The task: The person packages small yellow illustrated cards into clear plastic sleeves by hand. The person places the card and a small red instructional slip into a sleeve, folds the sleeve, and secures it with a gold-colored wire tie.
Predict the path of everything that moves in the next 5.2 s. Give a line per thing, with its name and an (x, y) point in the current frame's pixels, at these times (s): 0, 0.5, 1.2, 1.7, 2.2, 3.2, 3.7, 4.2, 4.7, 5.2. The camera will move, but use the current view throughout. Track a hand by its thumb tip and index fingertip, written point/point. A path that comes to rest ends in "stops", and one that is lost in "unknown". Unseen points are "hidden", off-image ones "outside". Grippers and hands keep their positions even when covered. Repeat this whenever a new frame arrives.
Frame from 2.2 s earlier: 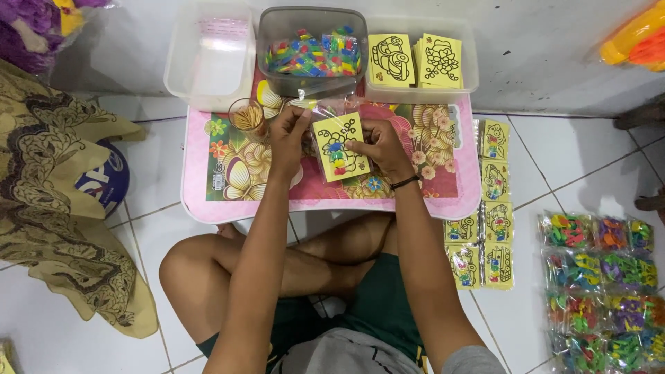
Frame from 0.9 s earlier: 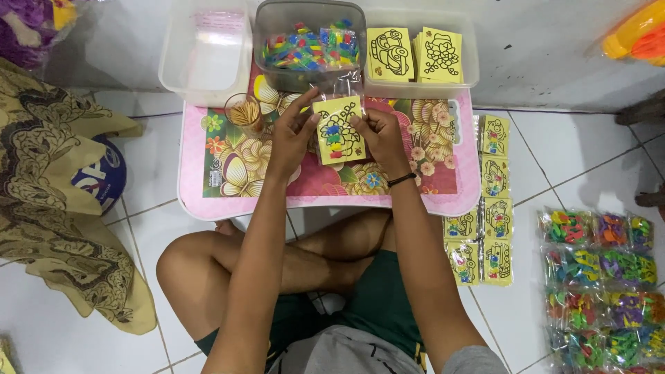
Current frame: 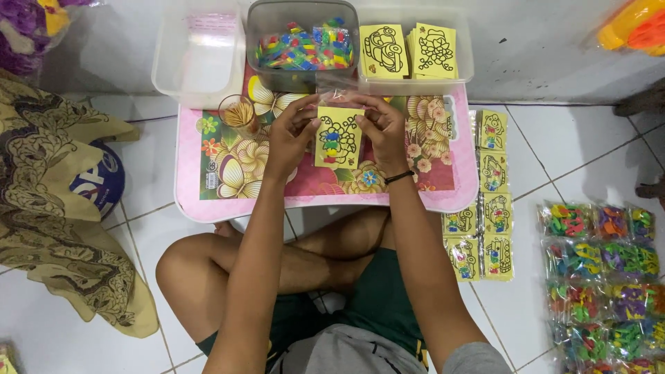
sleeved yellow flower card: (339, 137) (337, 140) (324, 140) (339, 137) (335, 137) (333, 143) (334, 138) (329, 132) (368, 131) (536, 177)
left hand: (317, 121)/(317, 96) (313, 116)/(315, 109) (296, 109)/(300, 112) (303, 110)/(313, 109) (304, 110)/(311, 119) (305, 107)/(308, 129) (319, 118)/(316, 133) (310, 110)/(308, 131) (295, 105)/(308, 132) (302, 125)/(311, 135)
right hand: (355, 116)/(355, 97) (354, 113)/(358, 114) (347, 114)/(348, 107) (360, 105)/(355, 116) (359, 104)/(357, 124) (357, 105)/(356, 119) (360, 103)/(356, 115) (349, 114)/(357, 94) (385, 112)/(385, 108) (532, 169)/(532, 166)

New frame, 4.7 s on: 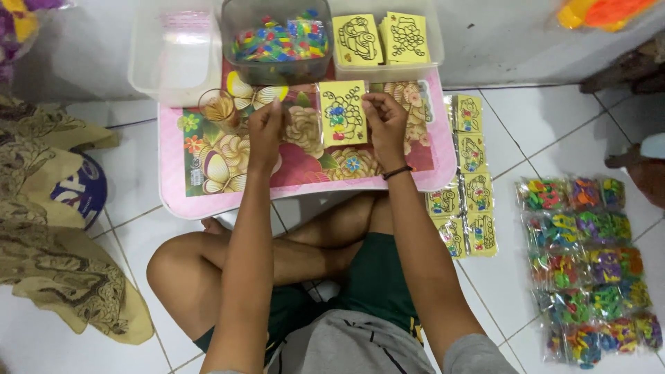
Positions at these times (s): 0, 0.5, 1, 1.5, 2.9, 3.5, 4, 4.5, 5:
sleeved yellow flower card: (343, 113) (482, 151) (505, 206) (482, 218) (491, 236) stops
left hand: (275, 99)/(289, 125) (283, 118)/(292, 128) (286, 115)/(288, 122) (285, 114)/(285, 121) (288, 114)/(290, 123) (297, 112)/(299, 123) (295, 108)/(300, 116) (293, 113)/(291, 97) (297, 125)/(299, 109)
right hand: (364, 102)/(363, 98) (508, 149)/(508, 145) (525, 204)/(525, 200) (468, 224)/(470, 223) (432, 232)/(451, 219) (491, 176)/(505, 162) (418, 63)/(418, 49) (250, 52)/(225, 31) (210, 86)/(201, 67)

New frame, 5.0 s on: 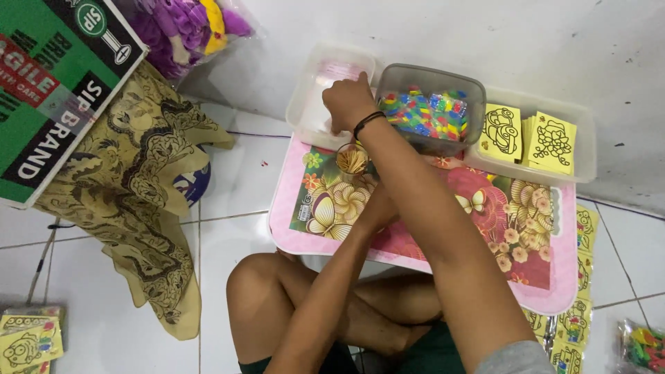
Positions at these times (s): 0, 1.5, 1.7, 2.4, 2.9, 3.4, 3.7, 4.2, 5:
left hand: (413, 197)/(419, 182) (426, 187)/(426, 193) (431, 195)/(420, 203) (432, 193)/(429, 205) (437, 193)/(437, 203) (432, 189)/(424, 198) (433, 189)/(428, 198) (428, 195)/(423, 196) (429, 194)/(423, 195)
right hand: (338, 130)/(338, 113) (476, 195)/(453, 186) (458, 183)/(437, 188) (459, 178)/(463, 185) (443, 188)/(447, 184) (461, 179)/(459, 180) (458, 190)/(454, 195) (473, 173)/(464, 185) (569, 169)/(551, 181)

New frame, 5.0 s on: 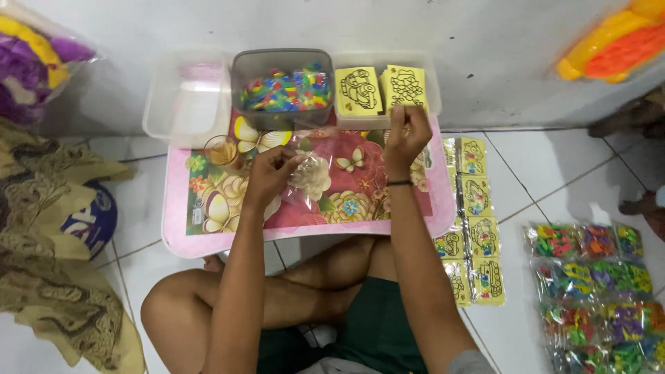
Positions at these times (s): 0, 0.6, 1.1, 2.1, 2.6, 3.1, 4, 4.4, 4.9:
clear plastic sleeve: (311, 169) (313, 170) (311, 171) (303, 186) (305, 190) (311, 189) (311, 185) (316, 180) (319, 179)
yellow card with car drawing: (357, 90) (357, 90) (380, 69) (353, 148) (345, 162) (330, 171) (308, 186) (313, 182) (315, 183)
left hand: (304, 160)/(300, 163) (308, 158)/(305, 163) (304, 160)/(300, 162) (303, 171)/(296, 177) (305, 174)/(300, 180) (309, 175)/(306, 178) (308, 169)/(305, 175) (310, 167)/(306, 165) (310, 173)/(307, 165)
right hand: (399, 102)/(392, 116) (363, 103)/(385, 100) (402, 68)/(410, 48) (372, 138)/(378, 120) (363, 144)/(365, 125) (347, 155)/(351, 145) (335, 177)/(326, 163) (336, 179)/(337, 167) (338, 174)/(338, 164)

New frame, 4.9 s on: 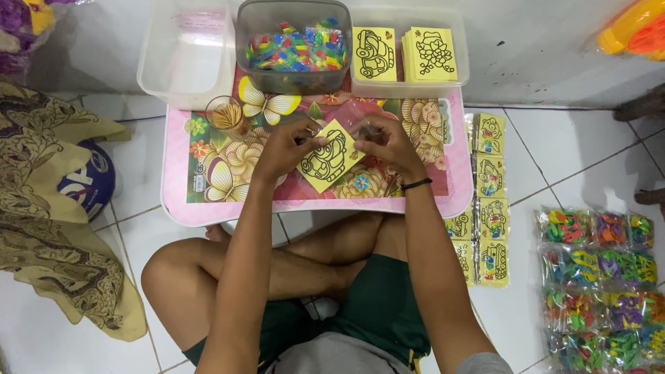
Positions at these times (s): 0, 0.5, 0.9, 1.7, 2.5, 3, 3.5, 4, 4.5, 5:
clear plastic sleeve: (334, 152) (347, 117) (341, 118) (350, 122) (349, 120) (345, 122) (338, 118) (341, 123) (330, 126) (314, 129)
yellow card with car drawing: (328, 156) (339, 119) (332, 119) (342, 122) (341, 120) (336, 123) (329, 119) (328, 124) (319, 129) (301, 134)
left hand: (324, 144)/(321, 136) (321, 136)/(316, 148) (317, 130)/(311, 146) (320, 139)/(320, 149) (317, 135)/(317, 147) (316, 132)/(317, 143) (313, 128)/(320, 130) (308, 129)/(311, 133) (308, 139)/(313, 132) (289, 137)/(288, 127)
right hand: (354, 147)/(354, 136) (369, 124)/(375, 109) (370, 121)/(373, 114) (371, 119)/(380, 119) (368, 120)/(377, 117) (366, 120)/(370, 113) (373, 113)/(367, 117) (359, 130)/(365, 107) (366, 117)/(367, 113) (375, 111)/(371, 117)

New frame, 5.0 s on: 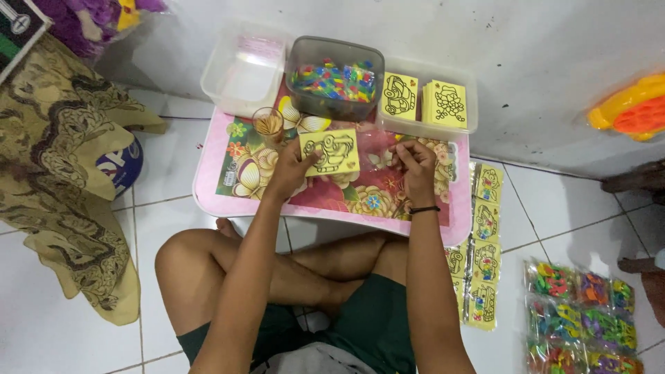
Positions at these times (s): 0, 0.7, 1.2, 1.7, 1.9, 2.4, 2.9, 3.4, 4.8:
clear plastic sleeve: (342, 151) (343, 158) (342, 157) (339, 155) (338, 154) (339, 160) (342, 163) (338, 164) (346, 166)
yellow card with car drawing: (329, 153) (332, 158) (331, 157) (327, 154) (326, 153) (327, 158) (333, 161) (332, 164) (339, 165)
small packet of colorful pieces: hidden hidden (356, 78) (376, 84) (406, 131) (385, 160) (373, 163) (340, 161) (343, 159)
left hand: (319, 154)/(318, 146) (321, 155)/(324, 142) (321, 157)/(323, 147) (318, 154)/(318, 143) (316, 152)/(317, 140) (316, 155)/(318, 146) (323, 159)/(326, 148) (319, 160)/(323, 148) (324, 159)/(330, 155)
right hand: (399, 143)/(394, 148) (366, 93)/(360, 83) (376, 96)/(367, 90) (374, 89)/(378, 81) (407, 130)/(408, 125) (387, 165)/(384, 162) (370, 165)/(375, 158) (348, 167)/(353, 144) (350, 161)/(357, 158)

